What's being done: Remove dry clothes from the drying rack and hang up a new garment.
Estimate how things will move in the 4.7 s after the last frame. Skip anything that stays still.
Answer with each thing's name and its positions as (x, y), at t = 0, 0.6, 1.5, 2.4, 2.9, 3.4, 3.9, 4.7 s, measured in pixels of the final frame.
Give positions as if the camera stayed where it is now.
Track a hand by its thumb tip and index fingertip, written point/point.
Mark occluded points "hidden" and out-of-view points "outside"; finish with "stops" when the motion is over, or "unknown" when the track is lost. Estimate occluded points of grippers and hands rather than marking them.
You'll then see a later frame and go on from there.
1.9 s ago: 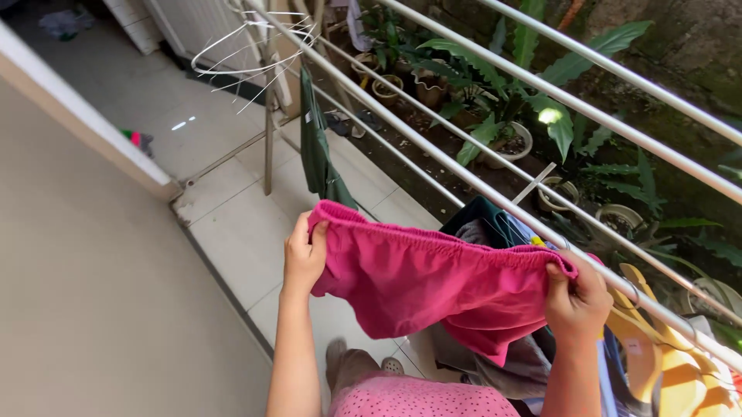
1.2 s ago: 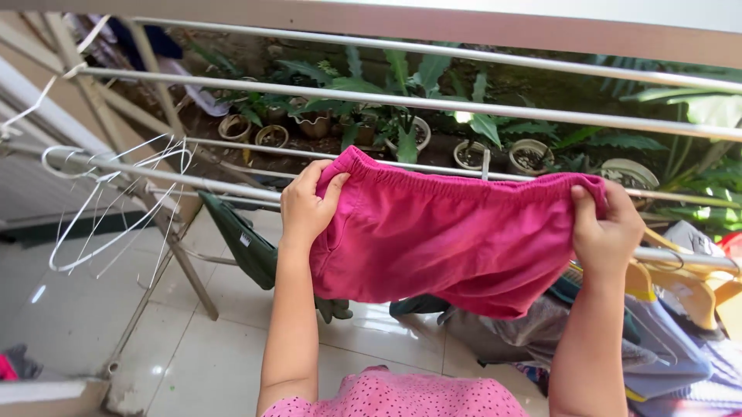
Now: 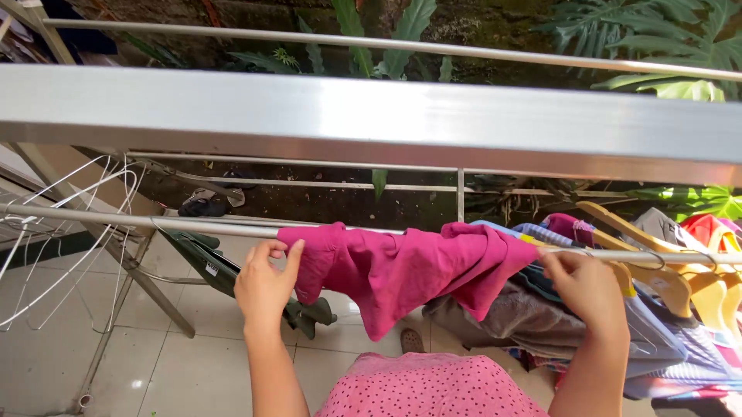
pink shorts: (406, 269) (412, 254) (406, 253) (472, 298) outside outside outside outside
left hand: (304, 243)/(286, 249) (286, 239)/(288, 254) (285, 246)/(283, 244) (508, 384)/(494, 368) outside outside outside outside
right hand: (536, 250)/(540, 260) (544, 249)/(536, 264) (534, 262)/(537, 275) (529, 364)/(531, 348) outside outside outside outside

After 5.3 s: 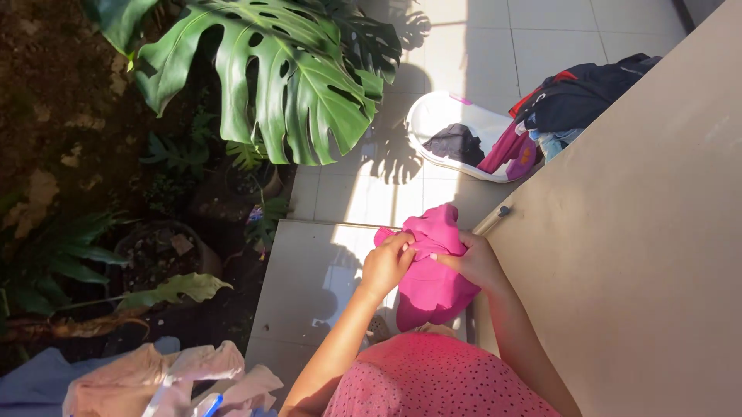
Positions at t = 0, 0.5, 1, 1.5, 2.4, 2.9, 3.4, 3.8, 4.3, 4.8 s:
pink shorts: (431, 264) (458, 192) (480, 127) (482, 129) (471, 138) (471, 138) hidden hidden hidden hidden
left hand: (414, 251)/(413, 240) (395, 136)/(400, 132) (441, 84)/(434, 80) (440, 90)/(431, 88) (479, 97)/(475, 71) (494, 175)/(514, 161) (489, 370)/(527, 378) outside outside outside
right hand: (435, 261)/(440, 252) (518, 114)/(520, 119) (507, 46)/(508, 49) (518, 54)/(524, 56) (494, 105)/(532, 85) (510, 202)/(558, 222) outside outside outside outside

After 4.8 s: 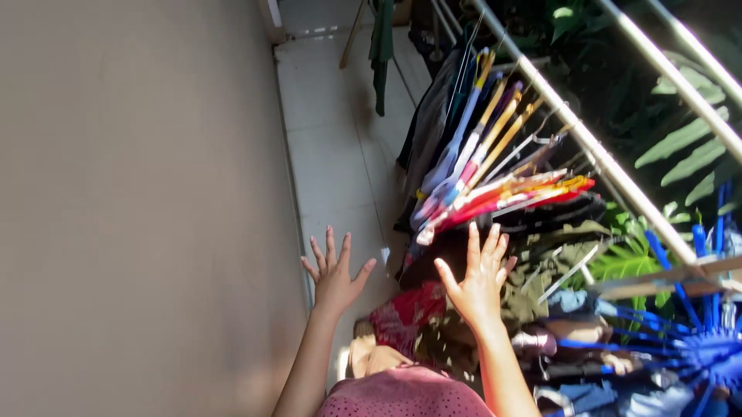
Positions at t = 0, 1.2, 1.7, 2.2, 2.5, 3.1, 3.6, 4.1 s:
green garment on wire hanger: (381, 46) (381, 46) (381, 46) (391, 46) (395, 47) (392, 53) (389, 113) (389, 113)
gray towel on wire hanger: hidden (417, 73) (433, 80) (429, 75) (413, 50) (389, 30) (382, 9) (379, 8)
left hand: (374, 265)/(347, 239) (349, 71)/(344, 57) outside outside outside outside (399, 7)/(398, 17) outside/(389, 3)
right hand: (437, 267)/(473, 227) (426, 84)/(458, 73) (474, 83)/(466, 99) (462, 85)/(464, 91) (439, 54)/(441, 56) (429, 28)/(429, 30) outside (406, 15)/(408, 14)

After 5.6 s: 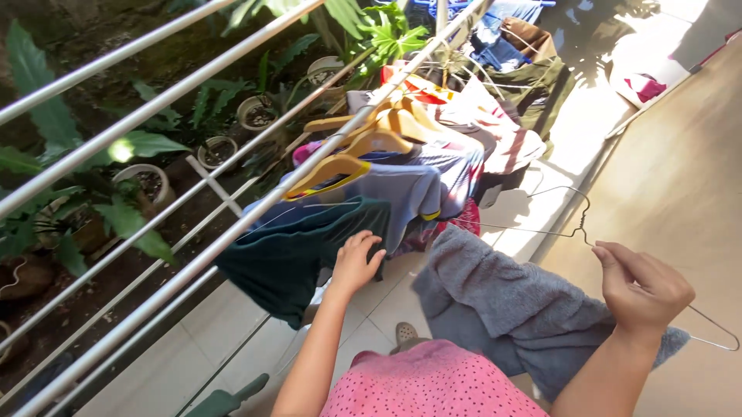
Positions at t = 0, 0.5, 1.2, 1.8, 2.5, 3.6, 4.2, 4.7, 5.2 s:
green garment on wire hanger: (223, 401) (223, 401) (223, 401) outside outside outside outside stops
gray towel on wire hanger: (522, 313) (544, 239) (378, 284) (205, 365) outside outside stops
dark teal garment on wire hanger: (301, 255) (301, 255) (301, 255) (301, 255) (301, 255) (196, 367) (122, 414) stops
light blue yellow-trimmed shirt on hanger: (388, 197) (388, 197) (388, 197) (388, 197) (388, 197) (388, 197) (388, 197) (346, 223) (326, 248)
left hand: (382, 252)/(379, 241) (357, 226)/(336, 213) (246, 350)/(216, 348) outside outside outside outside (209, 371)/(176, 366) (206, 375)/(180, 372)
right hand: (605, 240)/(604, 245) (612, 193)/(611, 196) (378, 230)/(377, 231) (171, 355)/(156, 354) outside (208, 338)/(226, 341) (181, 344)/(177, 332) (383, 190)/(395, 151) (342, 230)/(349, 218)

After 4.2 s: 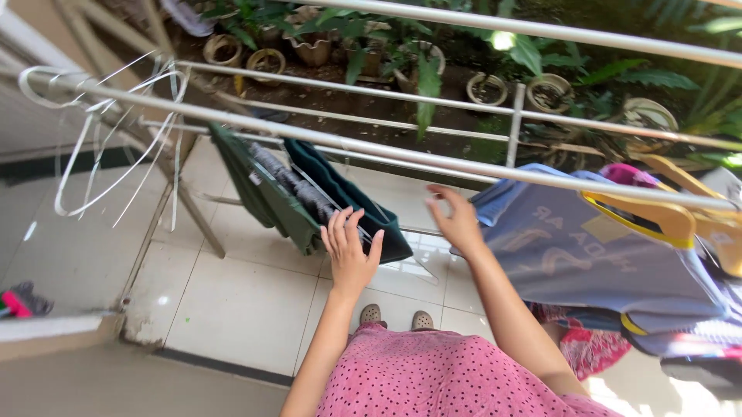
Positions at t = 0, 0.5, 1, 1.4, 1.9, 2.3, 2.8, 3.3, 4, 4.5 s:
light blue yellow-trimmed shirt on hanger: (591, 249) (587, 255) (545, 251) (422, 219) (391, 209) (406, 210) (391, 208) (386, 215) (396, 206) (389, 213)
black printed shirt with striped sleeves on hanger: (739, 305) (739, 305) (739, 305) (739, 305) (739, 305) (739, 305) (621, 258) (510, 250) (432, 219) (428, 202)
blue and pink tie-dye garment on hanger: (628, 176) (628, 176) (628, 176) (628, 176) (628, 176) (628, 176) (628, 176) (628, 176) (628, 176) (640, 269)
left hand: (384, 233)/(365, 212) (409, 230)/(400, 205) (407, 230)/(397, 210) (395, 239)/(403, 218) (403, 246)/(404, 217) (441, 236)/(437, 213) (439, 252)/(435, 232) (433, 267)/(430, 241) (483, 247)/(481, 221) (474, 239)/(474, 220)
right hand: (430, 200)/(433, 191) (661, 273)/(725, 263) (577, 256)/(592, 255) (454, 231)/(465, 227) (413, 231)/(419, 206) (600, 251)/(619, 228) (664, 270)/(682, 268) (528, 257)/(538, 247) (470, 287)/(466, 261) (739, 275)/outside

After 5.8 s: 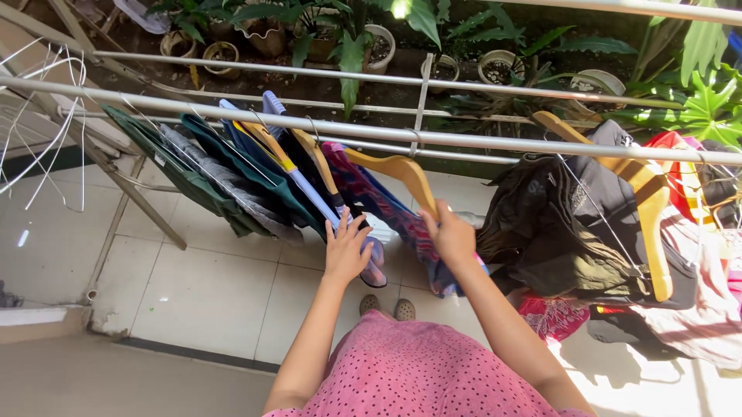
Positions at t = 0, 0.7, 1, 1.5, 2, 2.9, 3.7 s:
blue and pink tie-dye garment on hanger: (400, 220) (382, 205) (390, 205) (398, 213) (392, 213) stops
dark olive garment with wooden hanger: (556, 226) (556, 226) (565, 225) (533, 218) (479, 227) (472, 222) (472, 222)
charcoal gray garment on hanger: (620, 197) (620, 197) (620, 197) (620, 197) (620, 197) (620, 197) (573, 223)
left hand: (372, 243)/(370, 231) (402, 210)/(404, 184) (408, 213)/(409, 197) (413, 221)/(411, 201) (415, 228)/(389, 210) (418, 240)/(402, 234) (417, 239)/(399, 235)
right hand: (420, 215)/(433, 206) (452, 255)/(450, 234) (640, 246)/(663, 236) (562, 243)/(570, 249) (513, 244)/(521, 244) (579, 230)/(576, 215) (577, 236)/(586, 225)

